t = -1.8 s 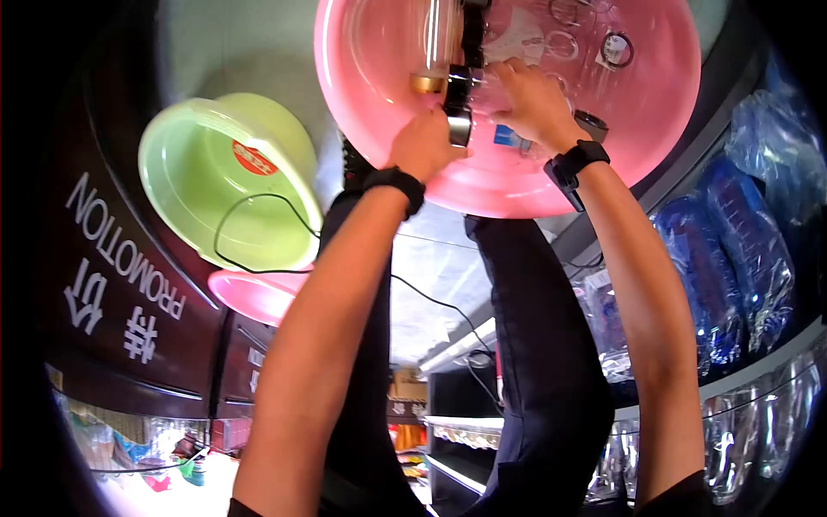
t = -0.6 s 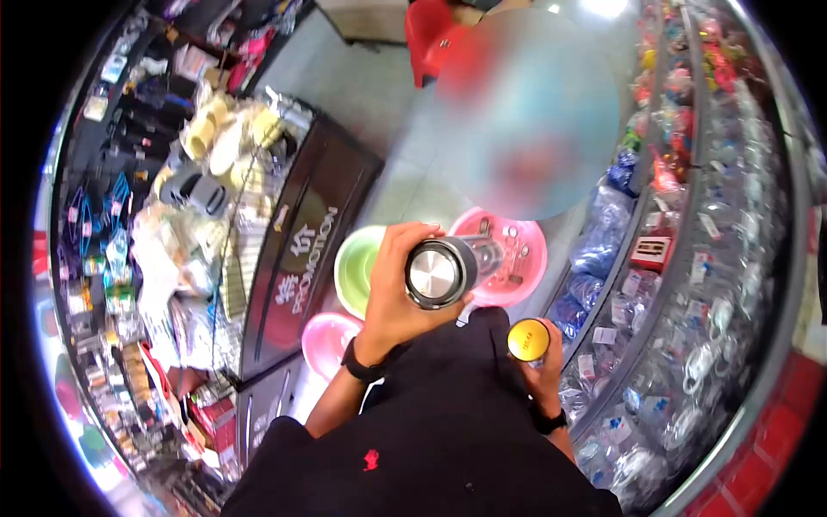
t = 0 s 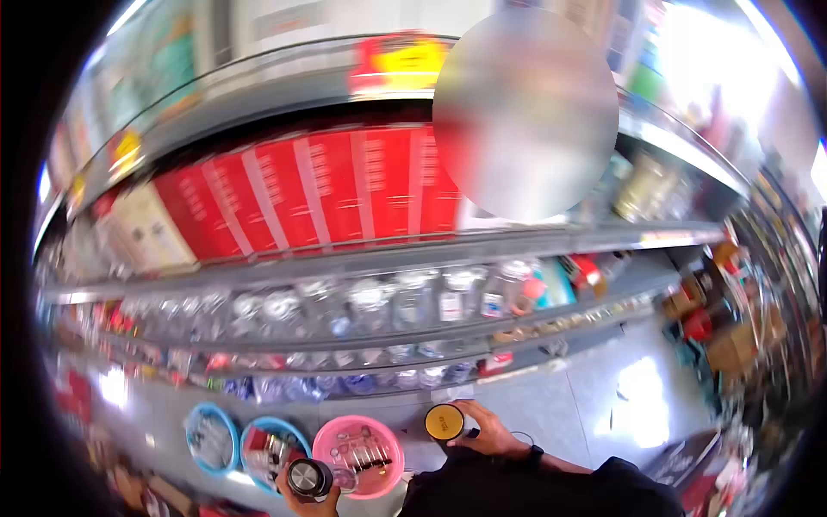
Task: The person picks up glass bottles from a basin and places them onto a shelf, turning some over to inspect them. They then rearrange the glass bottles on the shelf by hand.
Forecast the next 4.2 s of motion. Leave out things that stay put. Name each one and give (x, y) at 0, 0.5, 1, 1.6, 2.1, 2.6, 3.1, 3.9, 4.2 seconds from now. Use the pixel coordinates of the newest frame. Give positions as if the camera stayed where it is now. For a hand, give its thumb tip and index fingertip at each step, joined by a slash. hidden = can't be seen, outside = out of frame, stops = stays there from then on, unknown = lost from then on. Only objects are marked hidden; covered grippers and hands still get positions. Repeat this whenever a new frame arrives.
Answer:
glass bottle with gold lid: (446, 425) (624, 378) (666, 336) (682, 271) (680, 283) (678, 304) (683, 296) (689, 299) (675, 279)
glass bottle with steel and black lid: (322, 480) (544, 380) (656, 313) (665, 276) (678, 304) (675, 364) (664, 364) (670, 362) (674, 358)
left hand: (334, 483)/(285, 462) (562, 384)/(530, 354) (662, 327)/(655, 298) (669, 285)/(663, 264) (680, 306)/(672, 294) (679, 358)/(669, 366) (668, 360)/(657, 362) (674, 361)/(663, 355) (677, 356)/(668, 354)
right hand: (449, 444)/(450, 404) (608, 398)/(620, 370) (655, 349)/(661, 337) (676, 282)/(677, 273) (676, 295)/(671, 279) (674, 316)/(670, 299) (676, 308)/(677, 290) (679, 310)/(684, 291) (666, 282)/(667, 270)

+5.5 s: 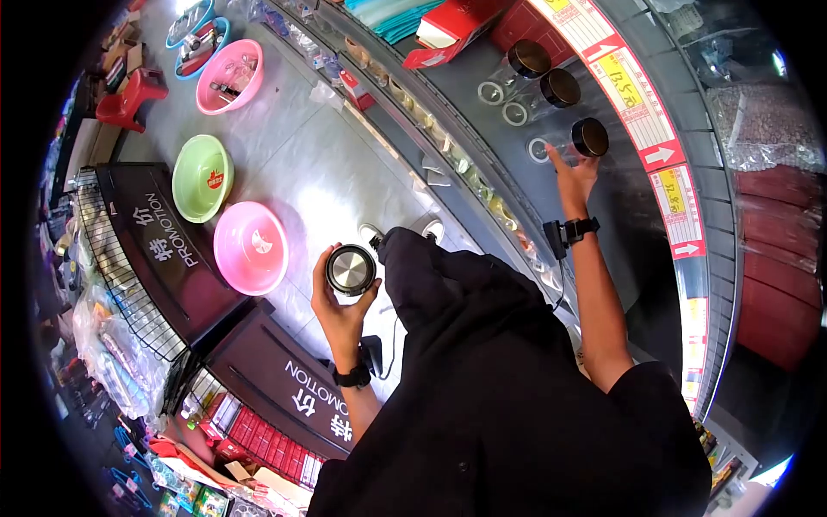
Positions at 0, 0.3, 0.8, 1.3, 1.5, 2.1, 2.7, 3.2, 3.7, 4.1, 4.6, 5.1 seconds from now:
glass bottle with gold lid: (567, 143) (563, 134) (562, 134) (562, 134) (562, 134) (562, 134) (559, 133) (547, 118) (544, 114) (551, 120) stops
glass bottle with steel and black lid: (351, 271) (354, 253) (400, 222) (522, 217) (580, 214) (591, 204) (581, 199) stops
glass bottle with gold lid: (510, 75) (510, 75) (510, 75) (510, 75) (510, 75) (510, 75) (514, 74) (514, 68) (511, 51) (506, 50) (494, 36) (491, 42)
glass bottle with gold lid: (538, 100) (538, 100) (538, 100) (538, 100) (538, 100) (538, 100) (538, 100) (525, 87) (527, 83) (537, 94) (528, 82) (514, 66)
left hand: (378, 282)/(333, 248) (382, 267)/(337, 226) (428, 252)/(406, 179) (476, 254)/(500, 191) (397, 234)/(400, 192) (289, 208)/(288, 187) (512, 99)/(507, 52) (507, 90)/(506, 54) (502, 67)/(501, 34) (504, 70)/(497, 30) (496, 52)/(489, 19) (494, 57)/(489, 24)
right hand: (548, 147)/(581, 138) (542, 138)/(576, 129) (492, 225)/(519, 178) (513, 233)/(563, 216) (584, 216)/(605, 224) (593, 201)/(622, 210) (550, 127)/(592, 105) (552, 104)/(578, 76) (544, 98)/(569, 75) (542, 109)/(581, 96) (528, 77)/(557, 60) (548, 83)/(575, 77)

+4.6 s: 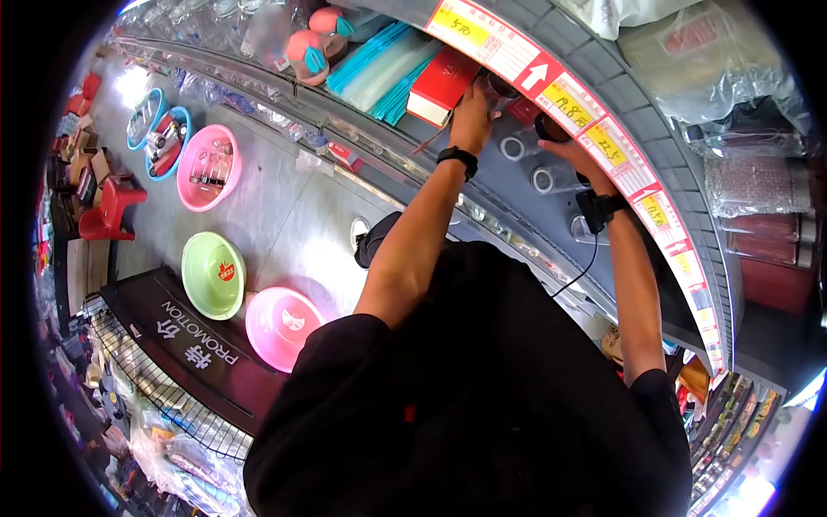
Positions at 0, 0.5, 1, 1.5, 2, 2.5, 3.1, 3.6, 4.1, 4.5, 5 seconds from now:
glass bottle with gold lid: (565, 176) (565, 176) (554, 163) (532, 143) hidden hidden (556, 169) (556, 169) (556, 169) hidden hidden
glass bottle with steel and black lid: (594, 229) (594, 229) (594, 229) (594, 229) (598, 234) (591, 291) (571, 377) (660, 389) (735, 344) (711, 296) (701, 294)
glass bottle with gold lid: (490, 96) (486, 100) (483, 115) (483, 109) (483, 109) (483, 109) (483, 109) (483, 109) (483, 109) hidden hidden
glass bottle with gold lid: (532, 138) (515, 123) (510, 128) (510, 128) (510, 128) (510, 128) (510, 128) (510, 128) (510, 128) hidden hidden
left hand: (497, 114)/(482, 81) (494, 117)/(482, 84) (489, 130)/(479, 90) (491, 151)/(479, 114) (491, 168)/(487, 155) (555, 234)/(556, 213) (568, 397)/(589, 366) (656, 432)/(681, 420) (726, 404)/(752, 367) (725, 373)/(745, 320) (718, 391)/(746, 314)
right hand: (538, 143)/(556, 112) (557, 146)/(575, 126) (571, 171)/(592, 157) (545, 150)/(565, 138) (601, 243)/(630, 239) (597, 237)/(605, 232) (589, 429)/(620, 407) (654, 458)/(698, 418) (750, 405)/(778, 366) unknown

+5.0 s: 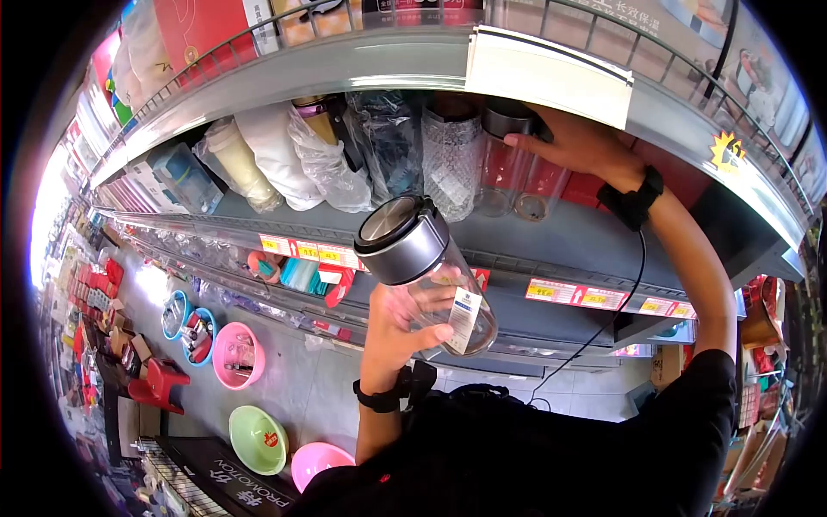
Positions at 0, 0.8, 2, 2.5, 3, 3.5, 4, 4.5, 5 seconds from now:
glass bottle with steel and black lid: (430, 279) (445, 274) (534, 173) (509, 161) (501, 160) (505, 158) (506, 158) (502, 177) (502, 177)
glass bottle with dark steel lid: (501, 162) (532, 159) (561, 190) (561, 190) (561, 190) (561, 190) (552, 170) (548, 184) (548, 184)
glass bottle with dark steel lid: (543, 174) (569, 188) (596, 202) (596, 202) (596, 202) (596, 202) (592, 182) (590, 191) (590, 191)
left hand: (452, 330)/(436, 258) (469, 323)/(441, 250) (551, 213)/(508, 156) (498, 203)/(474, 171) (500, 202)/(482, 166) (506, 198)/(483, 162) (505, 203)/(483, 167) (450, 282)/(434, 252) (344, 457)/(332, 452)
right hand: (509, 142)/(509, 90) (539, 150)/(535, 100) (553, 200)/(555, 107) (519, 163)/(502, 103) (522, 153)/(492, 103) (623, 227)/(643, 190) (587, 210)/(602, 186) (630, 331)/(634, 266) (435, 440)/(414, 423)

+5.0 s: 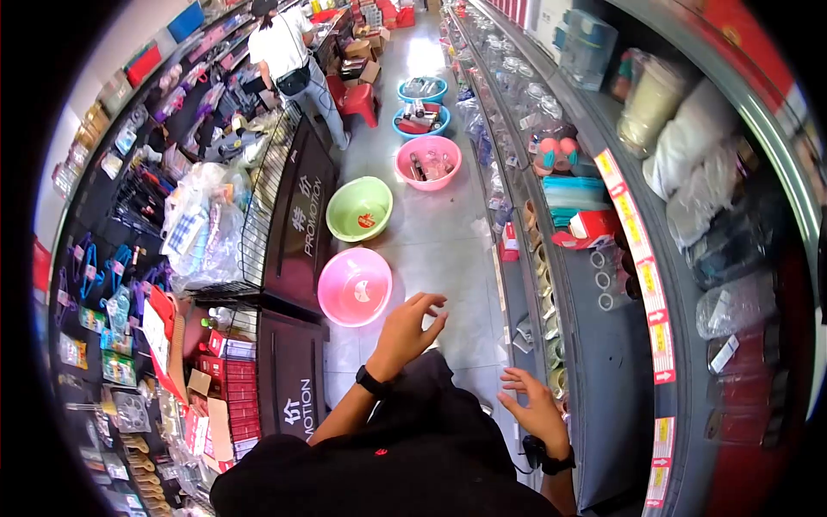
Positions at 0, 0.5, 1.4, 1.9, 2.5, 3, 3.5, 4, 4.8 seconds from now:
glass bottle with champagne lid: hidden hidden (446, 162) (446, 162) (450, 166) (438, 154) (413, 159) (407, 165) (371, 88)
glass bottle with champagne lid: hidden hidden (422, 155) (422, 155) (422, 155) (422, 155) (421, 155) (423, 157) (419, 81)
left hand: (445, 316)/(443, 301) (380, 248)/(382, 239) (363, 116)/(360, 115) (389, 103)/(387, 104) (421, 154)/(419, 155) (424, 159)/(425, 150) (416, 159)/(412, 156) (412, 160)/(410, 165) (374, 84)/(374, 87)
right hand: (498, 396)/(506, 370) (468, 309)/(481, 296) (420, 117)/(424, 114) (443, 137)/(448, 135) (443, 170)/(454, 166) (435, 149)/(433, 155) (426, 154)/(424, 149) (424, 156)/(421, 149) (410, 77)/(414, 74)

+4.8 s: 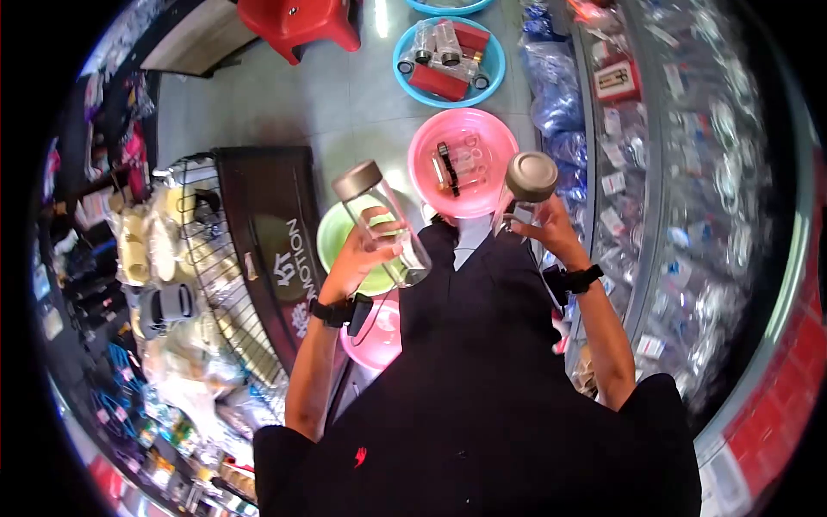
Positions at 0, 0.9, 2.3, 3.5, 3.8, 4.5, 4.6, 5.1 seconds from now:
glass bottle with champagne lid: (381, 224) (579, 447) (544, 485) outside outside outside outside outside
glass bottle with champagne lid: (522, 194) (592, 445) (489, 509) outside outside outside stops
left hand: (398, 249)/(389, 211) (554, 472)/(584, 425) (536, 485)/(548, 475) outside outside outside outside outside
right hand: (510, 227)/(516, 180) (567, 484)/(610, 450) outside outside outside outside stops

